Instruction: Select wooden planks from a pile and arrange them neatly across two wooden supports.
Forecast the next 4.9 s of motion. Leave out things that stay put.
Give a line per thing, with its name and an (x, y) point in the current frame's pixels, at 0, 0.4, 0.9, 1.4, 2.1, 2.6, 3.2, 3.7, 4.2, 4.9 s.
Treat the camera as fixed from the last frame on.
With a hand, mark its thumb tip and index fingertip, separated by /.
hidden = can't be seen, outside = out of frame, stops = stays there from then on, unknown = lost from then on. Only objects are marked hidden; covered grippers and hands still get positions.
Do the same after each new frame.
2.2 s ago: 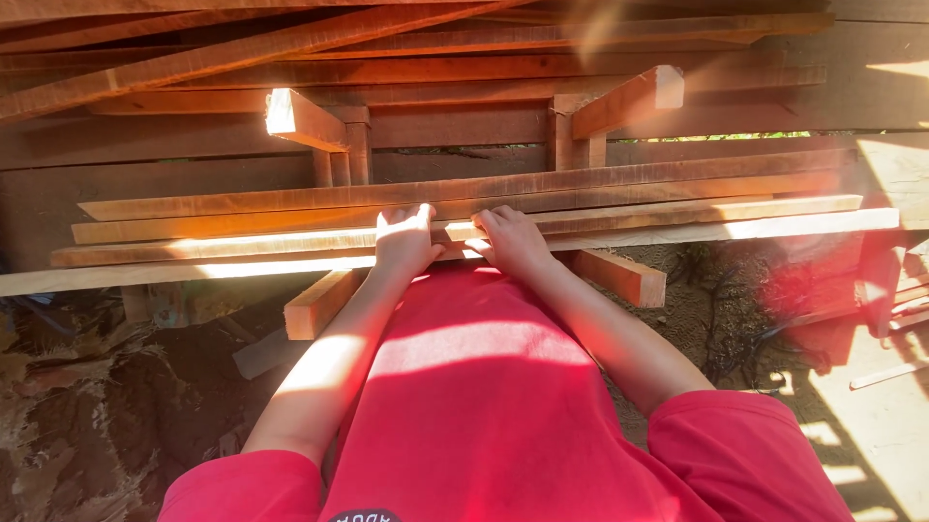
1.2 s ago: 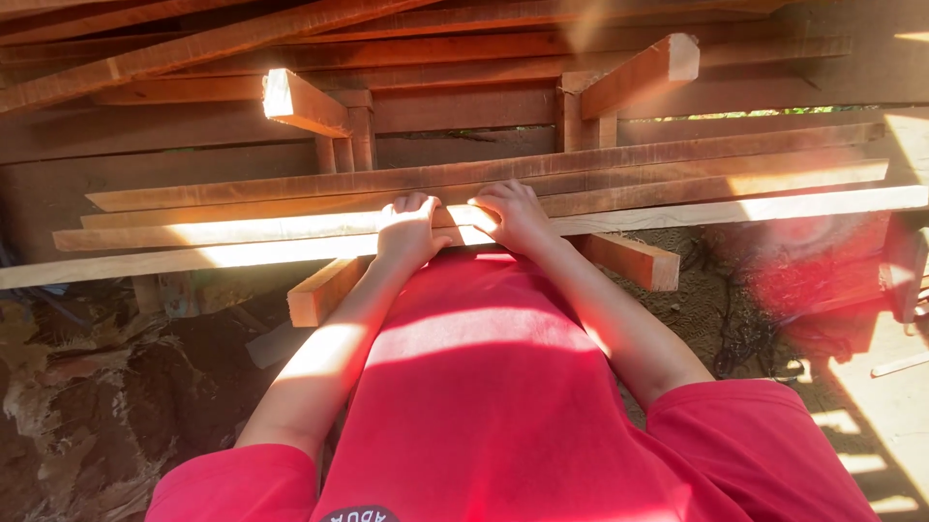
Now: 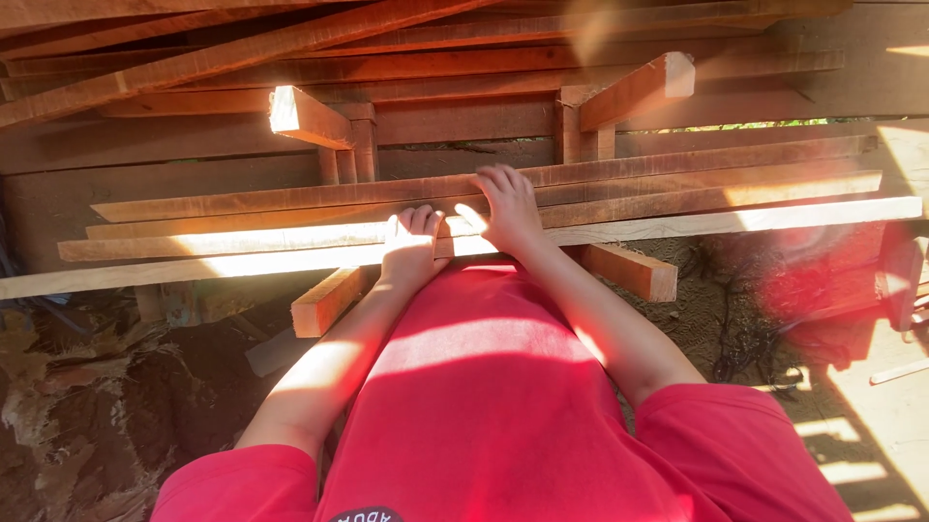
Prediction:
long pale wooden plank: hidden hidden hidden hidden hidden outside outside (458, 109) (461, 116) (458, 130)
left hand: (446, 259)/(440, 215) (448, 256)/(441, 210) (445, 259)/(439, 209) (445, 257)/(440, 212) (461, 92)/(445, 73) unknown
right hand: (477, 223)/(469, 179) (454, 187)/(472, 176) (445, 192)/(477, 179) (443, 193)/(478, 184) (467, 77)/(480, 68) outside outside (557, 110)/(573, 100) (514, 128)/(529, 104) (472, 119)/(493, 109)

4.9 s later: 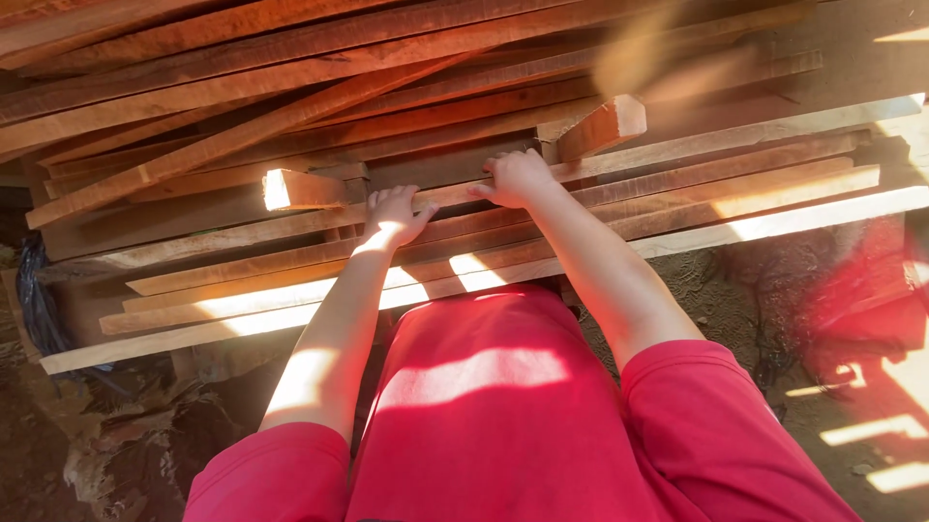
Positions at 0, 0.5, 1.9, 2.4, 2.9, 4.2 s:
long pale wooden plank: (457, 194) (453, 202) (455, 240) (451, 245) stops
left hand: (429, 208)/(415, 191) (428, 213)/(417, 196) (449, 300)/(427, 252) stops
right hand: (469, 186)/(488, 170) (465, 197)/(478, 184) (469, 236)/(474, 226) (460, 250)/(473, 233) (464, 254)/(470, 231) (463, 251)/(457, 232)

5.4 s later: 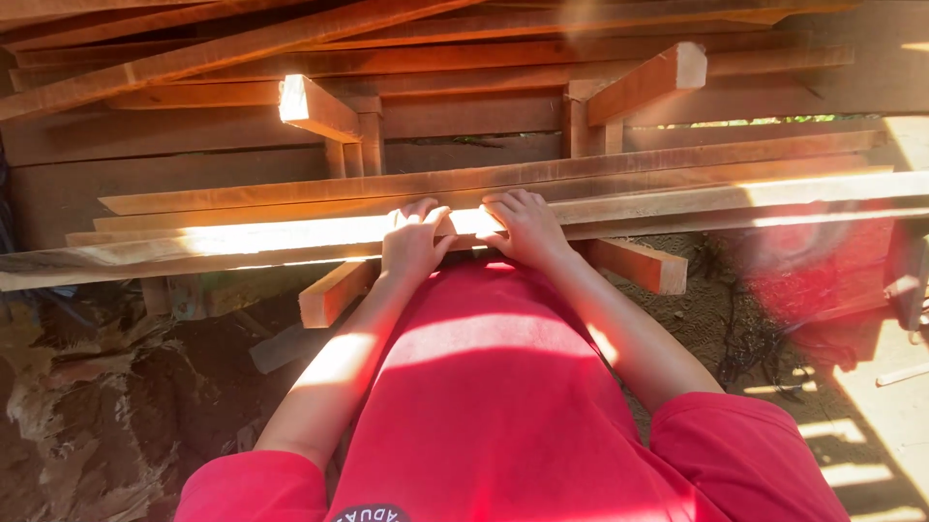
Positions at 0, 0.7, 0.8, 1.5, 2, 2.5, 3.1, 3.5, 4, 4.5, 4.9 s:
long pale wooden plank: (464, 223) (466, 186) (462, 184) (460, 188) (460, 187) (457, 190) (458, 189) (460, 169) (457, 190) stops
left hand: (453, 241)/(446, 211) (442, 207)/(434, 178) (444, 201)/(432, 176) (445, 207)/(426, 178) (443, 207)/(428, 179) (445, 205)/(431, 179) (443, 207)/(433, 180) (441, 190)/(434, 164) (452, 206)/(441, 170) (455, 228)/(430, 177) (457, 226)/(430, 188)
right hand: (485, 241)/(486, 207) (494, 204)/(492, 173) (490, 200)/(491, 170) (480, 202)/(484, 174) (475, 200)/(480, 173) (475, 200)/(482, 173) (478, 203)/(483, 176) (479, 185)/(480, 156) (473, 202)/(478, 180) (479, 206)/(479, 181) (482, 208)/(481, 182)

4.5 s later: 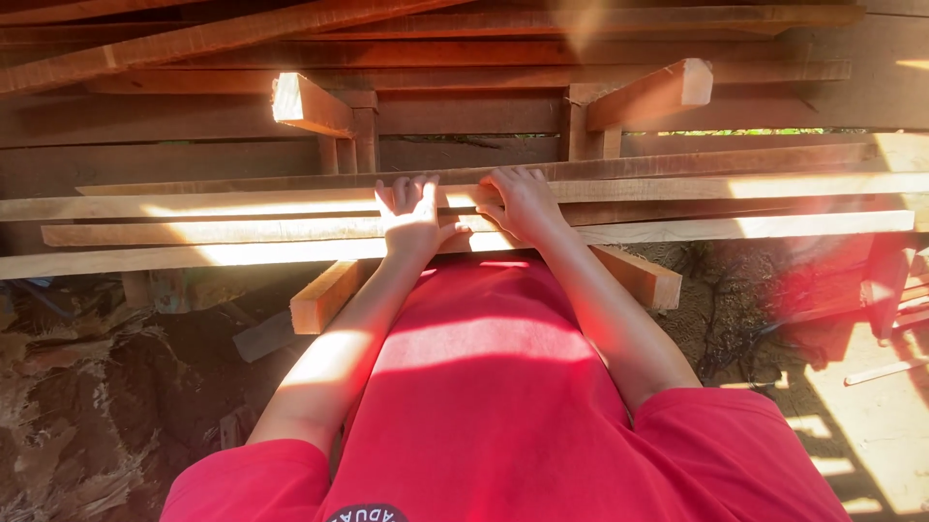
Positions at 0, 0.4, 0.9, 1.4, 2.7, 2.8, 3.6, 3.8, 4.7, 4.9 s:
long pale wooden plank: (460, 196) (461, 195) (460, 183) (458, 189) (466, 195) (467, 220) (466, 237) stops
left hand: (456, 229)/(433, 176) (458, 228)/(432, 187) (459, 222)/(429, 176) (459, 223)/(429, 177) (448, 213)/(443, 200) (450, 232)/(441, 224) (442, 257)/(438, 225) (439, 263)/(439, 234) (435, 258)/(430, 232) (439, 259)/(431, 235)
right hand: (482, 210)/(484, 183) (485, 211)/(486, 185) (479, 203)/(484, 177) (482, 205)/(485, 180) (489, 207)/(494, 188) (492, 225)/(497, 208) (491, 250)/(493, 233) (491, 254)/(500, 243) (502, 253)/(509, 227) (497, 252)/(506, 233)

